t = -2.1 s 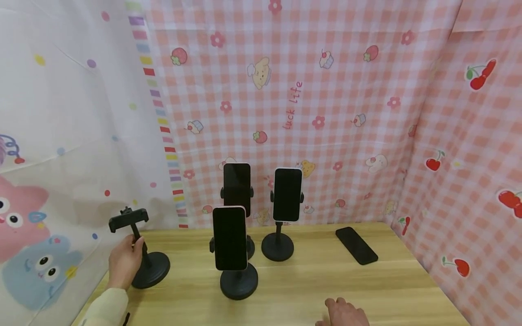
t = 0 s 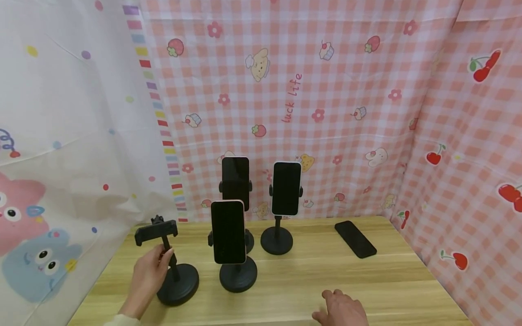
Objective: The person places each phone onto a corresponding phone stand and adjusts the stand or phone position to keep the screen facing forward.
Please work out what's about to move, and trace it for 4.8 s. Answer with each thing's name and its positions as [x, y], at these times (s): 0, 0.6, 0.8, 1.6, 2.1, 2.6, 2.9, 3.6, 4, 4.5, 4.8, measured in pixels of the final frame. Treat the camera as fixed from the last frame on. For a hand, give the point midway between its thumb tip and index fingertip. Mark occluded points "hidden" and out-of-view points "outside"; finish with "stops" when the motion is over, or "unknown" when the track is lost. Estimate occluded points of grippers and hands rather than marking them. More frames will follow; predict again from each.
black phone stand with round base: [172, 259] [182, 274] [185, 280] [208, 294] [227, 298] [246, 297] [256, 291] [278, 278] [283, 265] [285, 256] [287, 253]
left hand: [175, 246] [184, 260] [188, 263] [212, 274] [230, 281] [250, 274] [260, 270] [280, 262] [284, 252] [284, 243] [285, 241]

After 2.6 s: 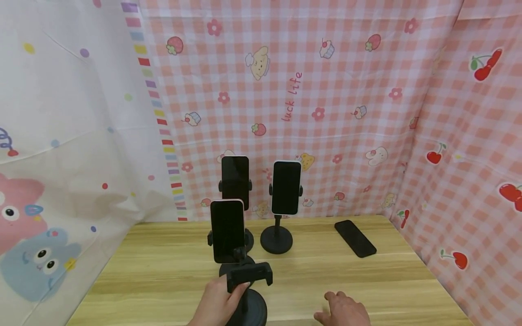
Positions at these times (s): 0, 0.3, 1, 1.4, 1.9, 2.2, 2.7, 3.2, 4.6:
black phone stand with round base: [245, 296] [256, 290] [278, 278] [283, 265] [285, 255] stops
left hand: [250, 273] [259, 269] [280, 262] [284, 252] [284, 242] stops
right hand: [317, 305] [317, 305] [319, 305] [320, 306] [321, 306] [320, 307] [318, 291] [314, 241] [293, 219]

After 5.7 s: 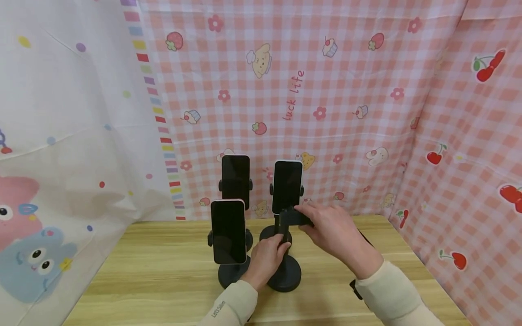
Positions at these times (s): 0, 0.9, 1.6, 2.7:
black smartphone with dark edges: [364, 237] [364, 237] [364, 237] [353, 237]
left hand: [286, 241] [285, 241] [282, 243] [274, 272]
right hand: [295, 216] [316, 218] [330, 223] [349, 236]

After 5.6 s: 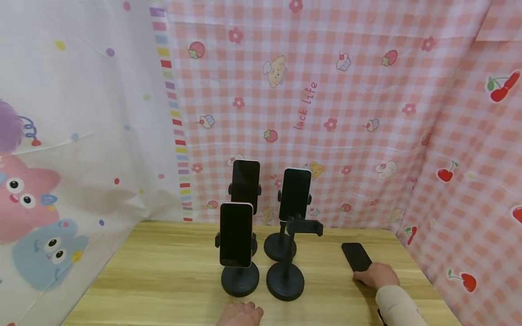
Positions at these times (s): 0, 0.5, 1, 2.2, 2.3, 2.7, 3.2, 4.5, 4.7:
black smartphone with dark edges: [359, 261] [359, 265] [359, 269] [351, 271] [351, 269] [348, 267] [343, 269] [343, 259] [342, 257]
right hand: [356, 271] [357, 275] [358, 279] [349, 288] [347, 286] [342, 286] [338, 285] [338, 271] [337, 269]

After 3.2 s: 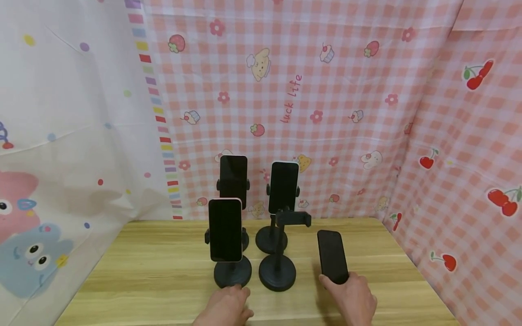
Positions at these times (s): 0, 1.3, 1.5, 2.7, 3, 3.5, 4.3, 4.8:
black phone stand with round base: [280, 245] [280, 245] [280, 245] [280, 245] [280, 245] [280, 245] [276, 257] [276, 256]
black smartphone with dark edges: [333, 257] [332, 248] [331, 246] [331, 228] [327, 225] [311, 221] [291, 219] [291, 217]
left hand: [249, 303] [269, 278] [272, 274] [277, 242] [277, 234] [278, 222] stops
right hand: [328, 273] [327, 260] [326, 258] [325, 244] [319, 241] [306, 238] [288, 235] [288, 232]

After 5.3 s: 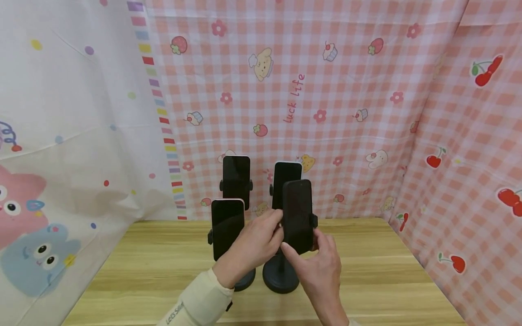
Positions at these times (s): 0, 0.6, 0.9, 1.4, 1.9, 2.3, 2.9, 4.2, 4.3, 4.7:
left hand: [282, 225] [283, 229] [286, 227] [287, 224] [286, 214] [284, 212] [279, 211] [276, 214] stops
right hand: [293, 232] [295, 233] [295, 232] [296, 231] [296, 230] [295, 230] [305, 213] [299, 212] stops

